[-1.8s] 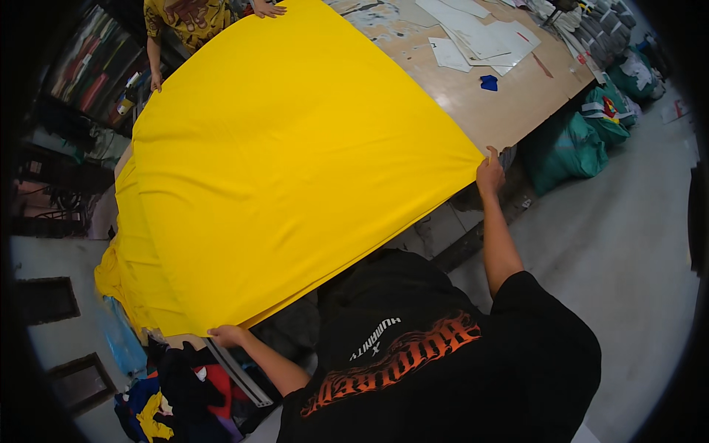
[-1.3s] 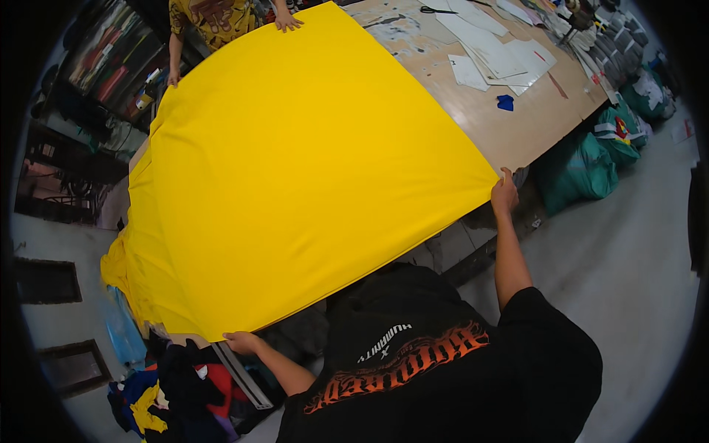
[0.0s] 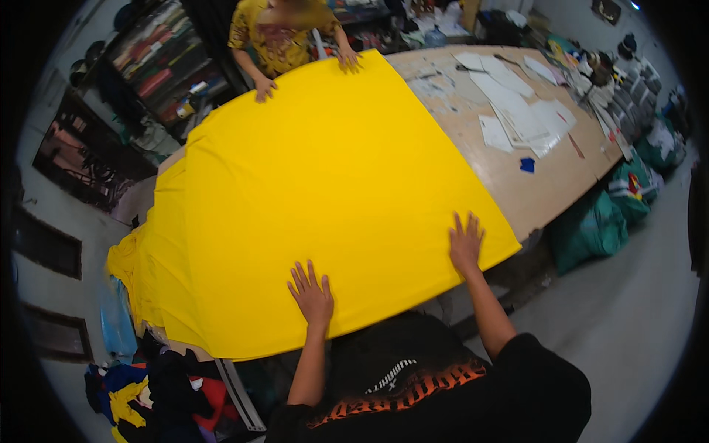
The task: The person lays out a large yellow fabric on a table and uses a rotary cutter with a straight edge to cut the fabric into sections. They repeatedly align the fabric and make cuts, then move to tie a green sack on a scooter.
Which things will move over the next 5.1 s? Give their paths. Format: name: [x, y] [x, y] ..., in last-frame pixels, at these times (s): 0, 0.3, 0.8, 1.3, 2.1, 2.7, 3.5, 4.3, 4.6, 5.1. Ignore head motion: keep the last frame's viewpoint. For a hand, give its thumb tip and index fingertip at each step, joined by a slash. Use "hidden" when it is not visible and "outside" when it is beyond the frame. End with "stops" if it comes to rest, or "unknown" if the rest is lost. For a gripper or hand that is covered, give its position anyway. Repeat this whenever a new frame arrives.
large yellow fabric: [316, 205] [310, 204] [290, 217] [290, 217] [282, 216] [286, 218] [303, 211] [280, 225] stops
left hand: [324, 278]/[309, 263] [326, 276]/[310, 261] [291, 280]/[301, 286] outside/[192, 436] [216, 339]/[215, 343] [203, 357]/[199, 358] [213, 350]/[209, 352] [215, 296]/[235, 288] [248, 315]/[292, 342] [223, 335]/[257, 367]
right hand: [451, 232]/[458, 214] [504, 230]/[514, 223] [388, 253]/[399, 234] unknown

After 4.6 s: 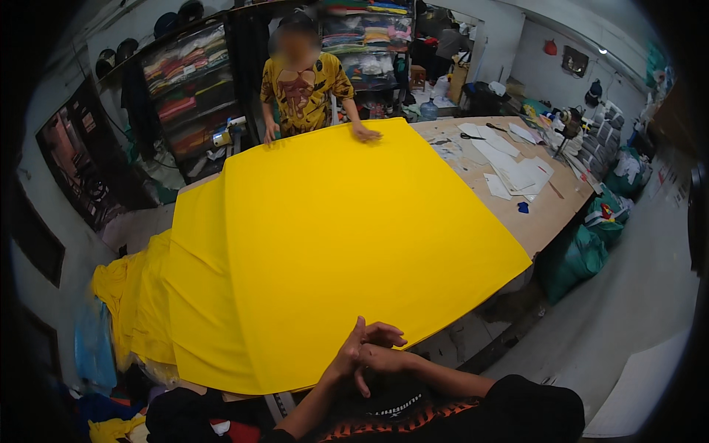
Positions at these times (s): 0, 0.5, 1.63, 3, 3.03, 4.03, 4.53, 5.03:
long metal straight-edge rail: [282, 406] [282, 406] [282, 406] [282, 406] [282, 406] [248, 309] stops
left hand: [357, 317]/[398, 341] [349, 329]/[383, 361] [254, 341]/[239, 337] [431, 261]/[438, 259] [428, 270]/[435, 267] [273, 434]/[288, 442] stops
right hand: [352, 351]/[348, 372] [341, 365]/[351, 379] [363, 299]/[352, 296] [378, 321]/[369, 304] [379, 321]/[370, 304] [288, 373]/[279, 350] [299, 356]/[288, 339] [296, 324]/[290, 315]

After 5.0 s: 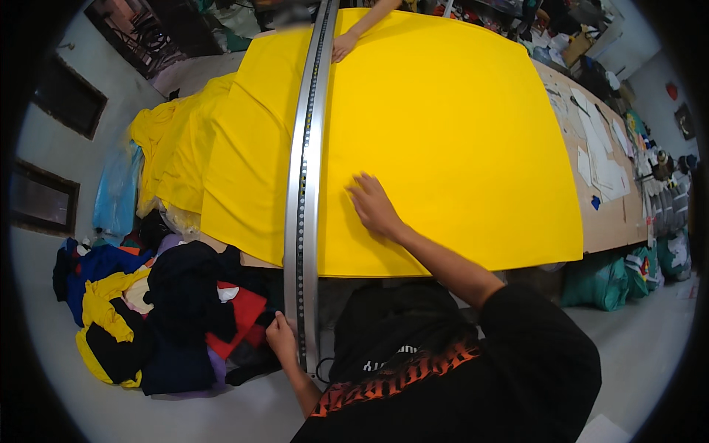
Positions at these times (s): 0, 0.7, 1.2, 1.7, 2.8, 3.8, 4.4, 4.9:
large yellow fabric: [399, 144] [399, 144] [399, 144] [399, 144] [399, 144] [415, 129] [410, 142] [401, 136]
long metal straight-edge rail: [306, 172] [345, 330] stops
left hand: [278, 313]/[287, 327] [442, 319]/[434, 310] [446, 314]/[439, 307] [449, 307]/[438, 313] [476, 315]/[472, 309] [404, 194]/[416, 181] [370, 224]/[370, 214] [390, 228]/[386, 224]
right hand: [354, 201]/[350, 189] [463, 336]/[460, 327] [463, 319]/[466, 314] [477, 305]/[479, 299] [516, 295]/[510, 295] [567, 223]/[556, 211] [543, 227]/[556, 216] [544, 230]/[552, 230]

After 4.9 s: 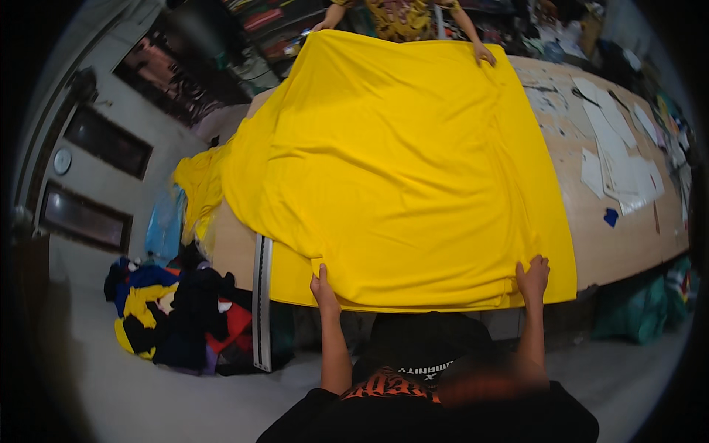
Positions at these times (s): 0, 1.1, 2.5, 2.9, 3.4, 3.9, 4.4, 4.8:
large yellow fabric: [393, 172] [430, 182] [413, 207] [412, 209] [432, 206] [407, 222] [308, 267] [333, 276]
left hand: [321, 267]/[325, 263] [249, 239]/[259, 225] [261, 293]/[268, 293] [267, 294]/[274, 294] [261, 293]/[266, 295] [329, 402]/[381, 375] outside outside
right hand: [522, 263]/[534, 262] [546, 256]/[551, 249] [512, 292]/[514, 294] [505, 294]/[509, 296] [505, 292]/[509, 294] [508, 288]/[516, 290] [496, 268]/[499, 257] [471, 262]/[477, 241]

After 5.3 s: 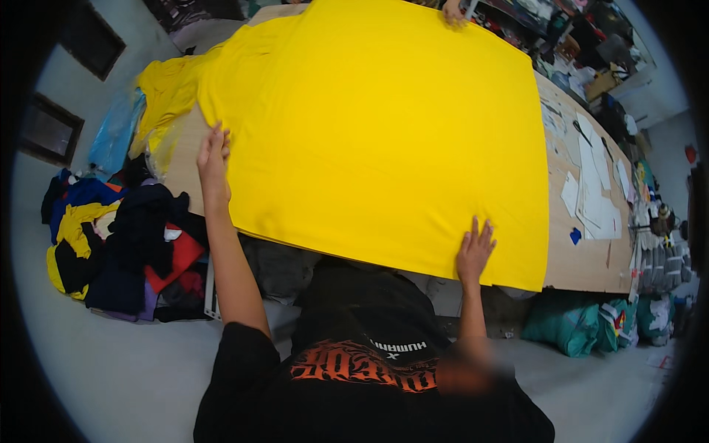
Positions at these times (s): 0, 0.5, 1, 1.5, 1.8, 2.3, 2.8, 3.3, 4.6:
large yellow fabric: [377, 144] [368, 137] [355, 129] [357, 126] [363, 128] [353, 131] [338, 133] [330, 133] [336, 151]
left hand: [216, 136]/[221, 128] [242, 142]/[244, 153] [187, 162]/[185, 168] [232, 183]/[244, 190] [224, 191]/[236, 190] [211, 186]/[222, 181] [220, 188]/[228, 185] [215, 197]/[217, 190] [231, 214]/[225, 211]

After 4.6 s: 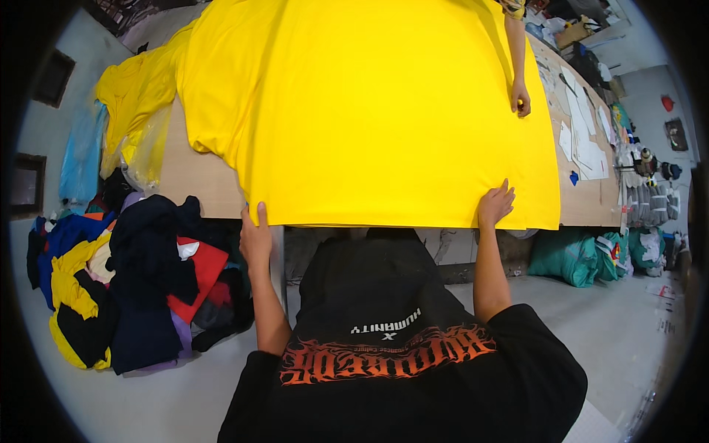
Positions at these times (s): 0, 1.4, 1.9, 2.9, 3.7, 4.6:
large yellow fabric: [377, 116] [387, 106] [386, 99] stops
left hand: [263, 204]/[248, 203] [241, 207]/[225, 198] [360, 157]/[345, 140] [385, 165]/[371, 144] [386, 167]/[359, 147] [279, 139]/[252, 140]
right hand: [495, 187]/[506, 178] [464, 152]/[470, 134] [502, 174]/[510, 161] [478, 159]/[485, 141] [478, 162]/[485, 144] [418, 164]/[424, 145]

